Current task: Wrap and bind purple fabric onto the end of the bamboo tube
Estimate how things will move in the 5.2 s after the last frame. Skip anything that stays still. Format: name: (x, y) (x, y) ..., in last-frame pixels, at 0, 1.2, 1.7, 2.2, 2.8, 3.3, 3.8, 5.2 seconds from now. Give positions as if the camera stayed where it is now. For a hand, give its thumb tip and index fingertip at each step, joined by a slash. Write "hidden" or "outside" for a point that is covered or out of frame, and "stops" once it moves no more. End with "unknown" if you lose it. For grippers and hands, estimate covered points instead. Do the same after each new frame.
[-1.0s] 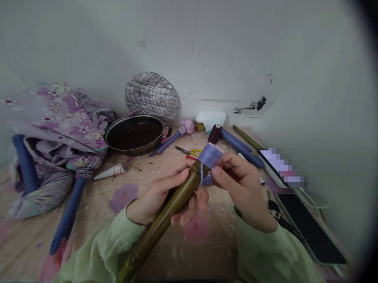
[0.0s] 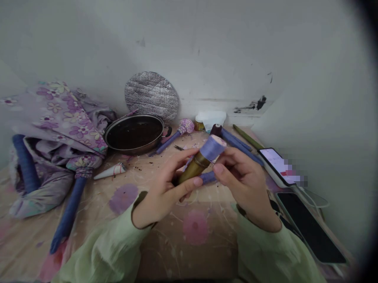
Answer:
bamboo tube with purple-wrapped tip: (194, 171) (177, 199) (177, 202) (200, 174) (186, 162) (179, 195) (179, 206) (188, 165)
left hand: (198, 180)/(199, 151) (187, 167)/(210, 179) (191, 174)/(211, 184) (201, 182)/(204, 162) (191, 174)/(190, 144) (193, 177)/(196, 160) (190, 172)/(214, 181) (193, 175)/(196, 147)
right hand: (211, 166)/(211, 157) (216, 163)/(216, 168) (214, 166)/(209, 168) (216, 164)/(213, 169) (221, 162)/(219, 166) (222, 161)/(221, 166) (215, 166)/(210, 166) (215, 163)/(215, 166)

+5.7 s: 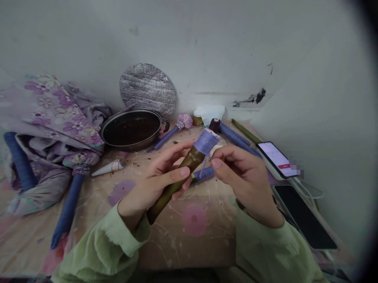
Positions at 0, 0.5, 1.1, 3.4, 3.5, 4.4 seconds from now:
bamboo tube with purple-wrapped tip: (180, 178) (185, 162) (179, 183) hidden hidden hidden
green bamboo spool wound with purple thread: (206, 174) (206, 174) (206, 174) (227, 181) (218, 191) (218, 174)
right hand: (212, 160)/(214, 165) (213, 163)/(213, 168) (213, 162)/(213, 166) (227, 175)/(213, 181) (221, 197)/(211, 190) (208, 174)/(203, 160)

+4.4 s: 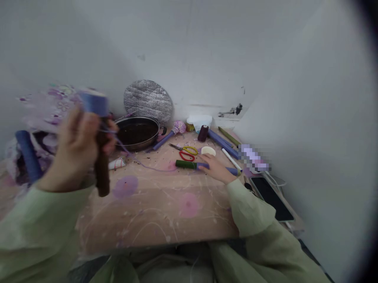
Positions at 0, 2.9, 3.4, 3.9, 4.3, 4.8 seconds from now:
bamboo tube with purple-wrapped tip: hidden (183, 152) (189, 140) (182, 138) (178, 150) (174, 154)
green bamboo spool wound with purple thread: (207, 167) (203, 159) stops
right hand: (199, 166)/(196, 156) (196, 139)/(190, 138) (196, 133)/(194, 132) (203, 133)/(202, 135) stops

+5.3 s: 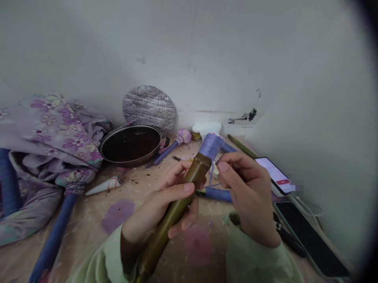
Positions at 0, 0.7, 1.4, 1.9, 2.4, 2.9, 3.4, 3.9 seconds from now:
bamboo tube with purple-wrapped tip: (180, 204) (183, 199) (200, 171) (198, 173) (195, 170) (194, 176) (195, 174) (178, 199)
left hand: (195, 184)/(200, 175) (204, 192)/(203, 166) (201, 178)/(204, 159) (204, 185)/(199, 162) (198, 182)/(201, 161) (203, 187)/(195, 168) (197, 178)/(202, 172) (185, 171)/(199, 180)

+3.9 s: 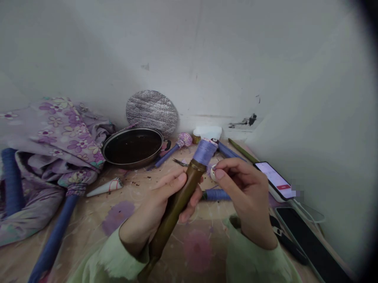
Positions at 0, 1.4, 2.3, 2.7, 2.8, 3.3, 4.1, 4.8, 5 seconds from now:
bamboo tube with purple-wrapped tip: (181, 200) (187, 207) (201, 180) (198, 177) (198, 178) (189, 208) (191, 206) (189, 202) (188, 203)
left hand: (188, 173)/(201, 182) (197, 186)/(205, 210) (206, 192)/(207, 167) (203, 189)/(198, 161) (203, 188)/(199, 161) (192, 178)/(207, 168) (199, 181)/(215, 187) (201, 181)/(214, 176) (197, 180)/(207, 164)
right hand: (216, 170)/(215, 175) (212, 175)/(208, 175) (213, 169)/(208, 165) (220, 167)/(220, 175) (220, 166)/(220, 173) (221, 167)/(222, 170) (223, 170)/(225, 175) (219, 171)/(222, 177) (218, 169)/(220, 177)

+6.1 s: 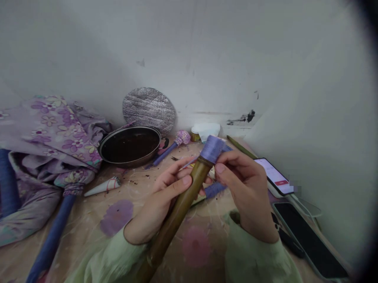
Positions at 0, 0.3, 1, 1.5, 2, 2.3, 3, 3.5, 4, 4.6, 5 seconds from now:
bamboo tube with purple-wrapped tip: (182, 204) (183, 205) (196, 185) (196, 168) (188, 168) (189, 169) (186, 174) (176, 197) (178, 203) (187, 207) (183, 173)
left hand: (194, 177)/(200, 159) (186, 171)/(196, 154) (195, 176)/(198, 158) (194, 181)/(207, 156) (188, 178)/(193, 153) (189, 179)/(194, 156) (192, 178)/(191, 156) (187, 172)/(194, 164) (184, 172)/(202, 171) (188, 184)/(203, 206) (179, 176)/(181, 168)
right hand: (215, 165)/(216, 169) (215, 164)/(216, 169) (212, 167)/(208, 164) (207, 165)/(206, 160) (210, 164)/(212, 171) (211, 166)/(211, 170) (210, 166)/(208, 168) (210, 165)/(209, 169) (209, 165)/(209, 170) (210, 190)/(208, 185) (187, 174)/(192, 177)

